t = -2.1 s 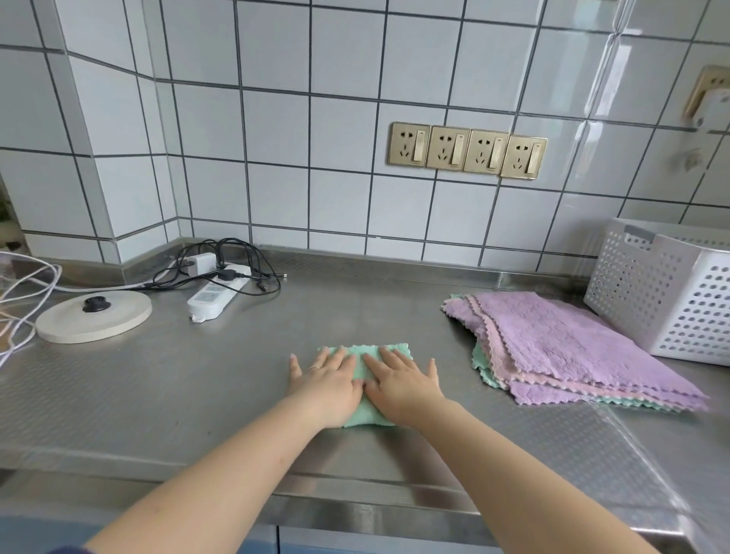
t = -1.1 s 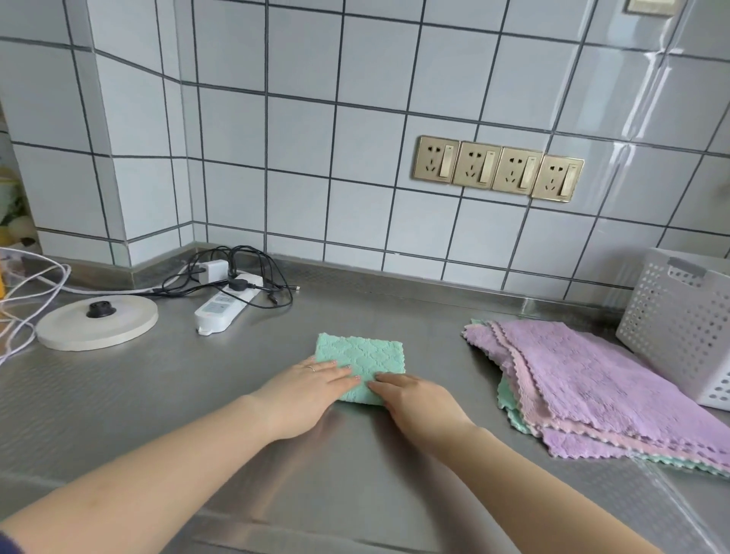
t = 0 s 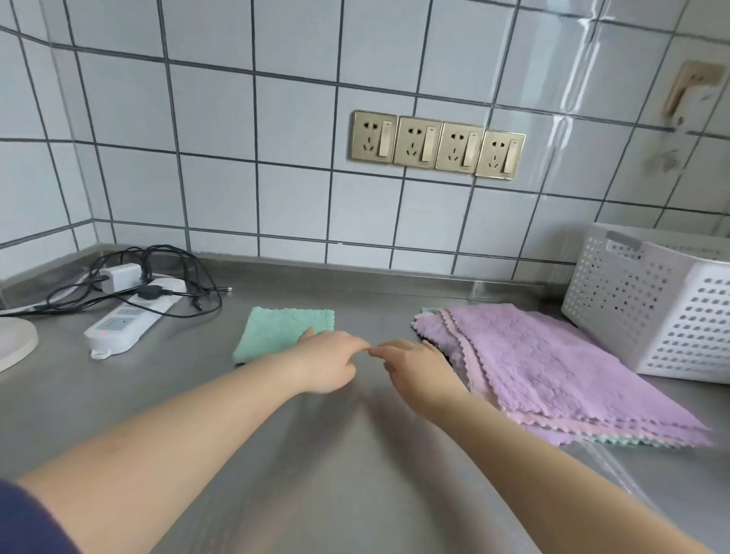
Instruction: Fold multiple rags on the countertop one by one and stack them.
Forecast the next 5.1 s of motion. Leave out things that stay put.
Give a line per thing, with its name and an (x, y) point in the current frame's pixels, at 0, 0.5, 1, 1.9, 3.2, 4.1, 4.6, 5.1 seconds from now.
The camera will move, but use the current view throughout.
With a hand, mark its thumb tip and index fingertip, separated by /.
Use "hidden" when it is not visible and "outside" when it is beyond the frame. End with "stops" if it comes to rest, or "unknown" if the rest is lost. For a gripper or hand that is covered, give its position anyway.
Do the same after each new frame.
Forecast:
purple and gray rag: (553, 366) (544, 356) (534, 334) (449, 386) (405, 448) (400, 452) (394, 441) (362, 513)
left hand: (347, 360)/(373, 344) (516, 409)/(514, 398) (497, 323)/(507, 335) (334, 423)/(340, 442) (303, 430)/(295, 371) (392, 490)/(376, 429) outside (252, 525)/(288, 529)
right hand: (393, 362)/(366, 345) (548, 412)/(536, 399) (602, 375)/(588, 375) (562, 459)/(553, 464) (510, 418)/(503, 394) (430, 517)/(410, 421) (439, 438)/(410, 440) (457, 510)/(407, 518)

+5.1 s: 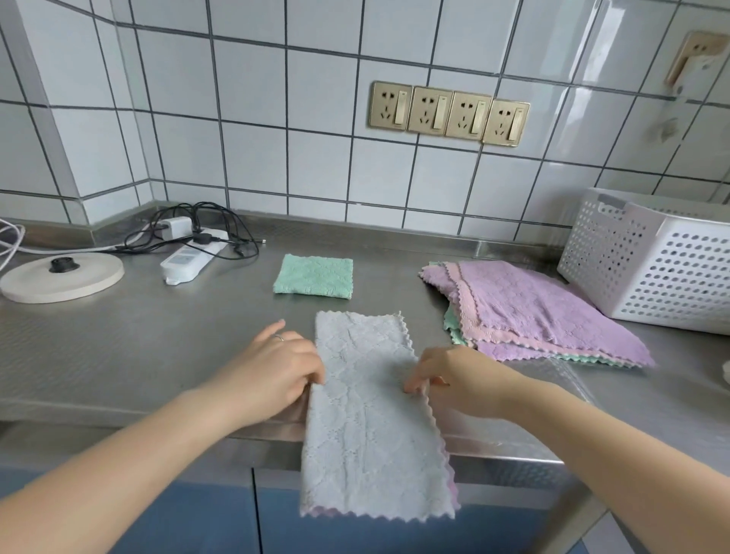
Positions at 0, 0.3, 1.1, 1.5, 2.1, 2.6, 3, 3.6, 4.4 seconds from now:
purple and gray rag: (371, 411) (370, 412) (368, 338) (367, 354) (358, 352) (354, 357) (355, 352) (315, 253) (317, 275)
left hand: (295, 383)/(319, 387) (295, 449)/(353, 411) (332, 325)/(345, 307) (327, 337)/(333, 323) (349, 343)/(352, 320) (345, 338)/(337, 316) (343, 354)/(350, 313) (301, 248)/(301, 231) (317, 260)/(321, 256)
right hand: (438, 380)/(403, 387) (454, 453)/(401, 406) (409, 322)/(418, 340) (406, 336)/(406, 345) (362, 346)/(356, 331) (359, 347)/(371, 322) (361, 348)/(376, 319) (338, 260)/(347, 245) (321, 262)/(315, 256)

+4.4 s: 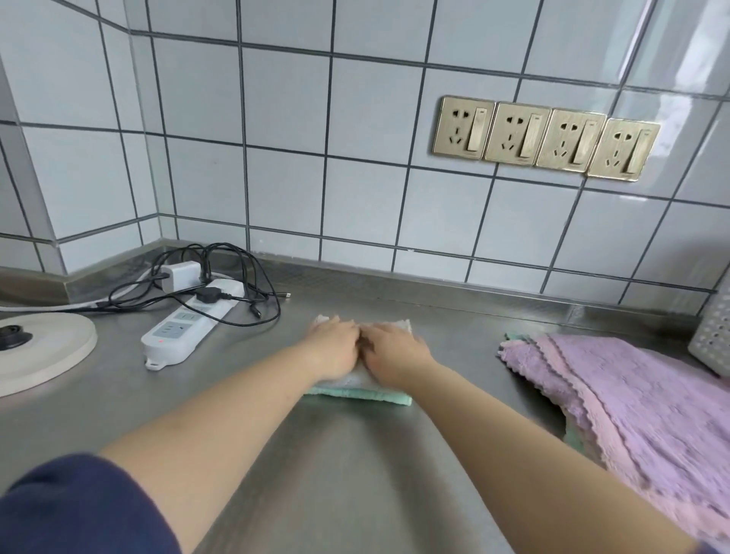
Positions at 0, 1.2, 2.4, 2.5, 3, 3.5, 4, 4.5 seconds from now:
purple and gray rag: (656, 411) (656, 411) (630, 332) (603, 339) (509, 479) outside (481, 533) (480, 540)
left hand: (358, 333)/(362, 323) (644, 448)/(644, 428) (573, 261)/(602, 250) (537, 266)/(568, 257) (374, 498)/(388, 508) outside (358, 498)/(349, 462) outside/(493, 529)
right hand: (364, 338)/(356, 325) outside/(714, 424) outside outside outside outside outside outside/(497, 504)

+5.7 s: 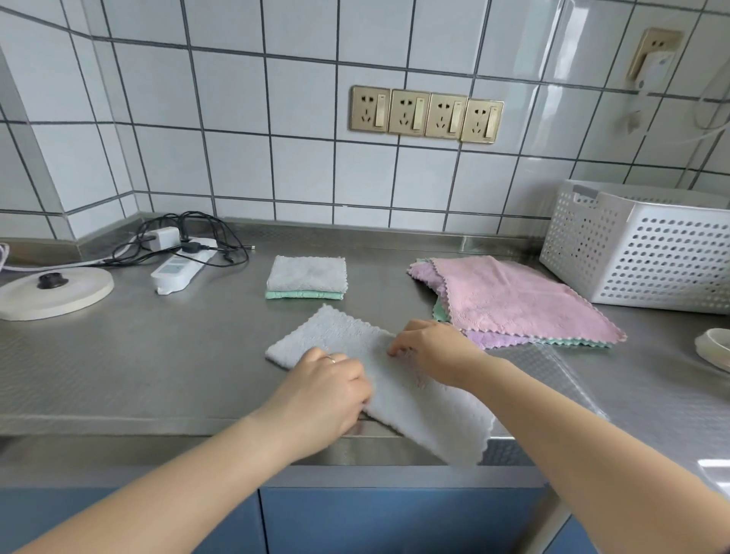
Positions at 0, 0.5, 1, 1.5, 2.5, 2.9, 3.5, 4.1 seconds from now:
purple and gray rag: (388, 383) (362, 397) (362, 400) (362, 335) (357, 351) (352, 349) (350, 333) (307, 256)
left hand: (356, 412)/(352, 417) (307, 382)/(326, 377) (295, 426)/(328, 407) (326, 326)/(303, 278) (348, 336)/(342, 313) (342, 328)/(335, 303) (329, 328)/(340, 301) (285, 242)/(289, 228)
right hand: (417, 348)/(388, 352) (422, 374)/(391, 367) (422, 418)/(407, 408) (398, 327)/(416, 346) (361, 337)/(370, 316) (362, 337)/(380, 315) (366, 325)/(388, 297) (330, 253)/(334, 245)

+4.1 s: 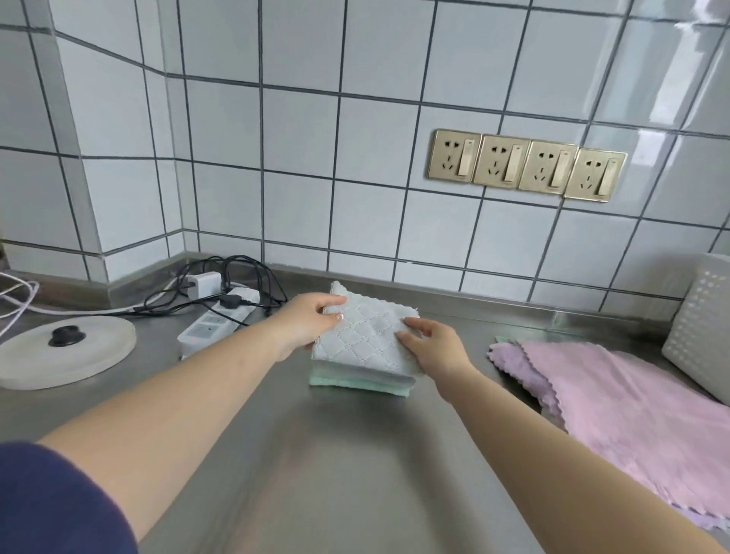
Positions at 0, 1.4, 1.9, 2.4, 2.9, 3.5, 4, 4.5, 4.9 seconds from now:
purple and gray rag: (367, 336) (373, 351) (364, 347) stops
pink and green rag: (639, 417) (639, 417) (639, 417) (637, 416) (599, 369) (532, 439) outside (496, 513) (488, 504)
left hand: (341, 312)/(347, 293) (364, 334)/(355, 308) (563, 421)/(562, 414) (605, 456)/(605, 456) (559, 350)/(582, 349) (465, 485)/(487, 484) outside (410, 491)/(387, 498) (406, 468)/(375, 465)
right hand: (396, 332)/(400, 319) (385, 335)/(394, 320) (585, 387)/(563, 383) (642, 474)/(659, 497) outside outside/(694, 540) outside (634, 523)/(631, 496) (620, 507)/(620, 489)

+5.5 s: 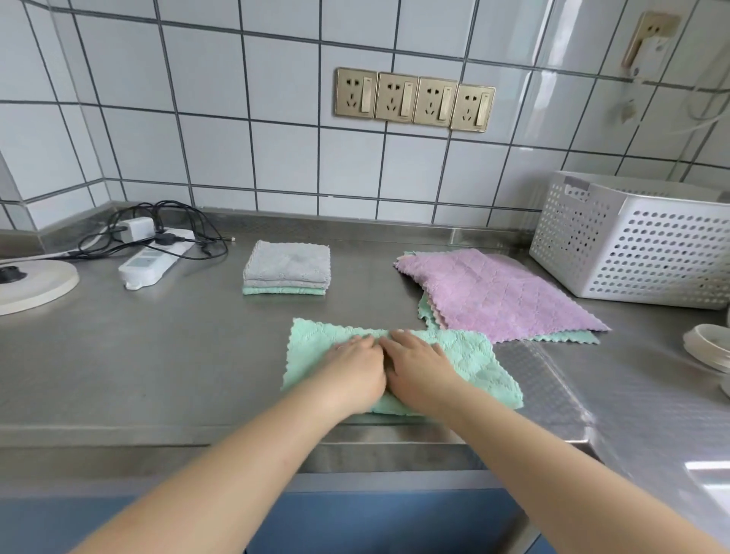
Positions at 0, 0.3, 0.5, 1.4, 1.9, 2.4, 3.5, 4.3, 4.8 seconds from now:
pink and green rag: (394, 368) (389, 371) (389, 371) (368, 412) (341, 425) (348, 345) (339, 349) (331, 348) (320, 285)
left hand: (375, 357)/(378, 338) (376, 367)/(362, 330) (358, 366)/(339, 330) (306, 394)/(321, 396) (269, 462)/(329, 407) (310, 338)/(317, 326) (326, 336)/(330, 313) (316, 324)/(318, 302) (287, 284)/(295, 244)
right hand: (382, 359)/(377, 338) (389, 367)/(395, 333) (418, 364)/(425, 330) (398, 364)/(364, 361) (422, 460)/(372, 404) (396, 345)/(404, 365) (337, 338)/(340, 317) (339, 340)/(352, 315) (348, 284)/(383, 257)

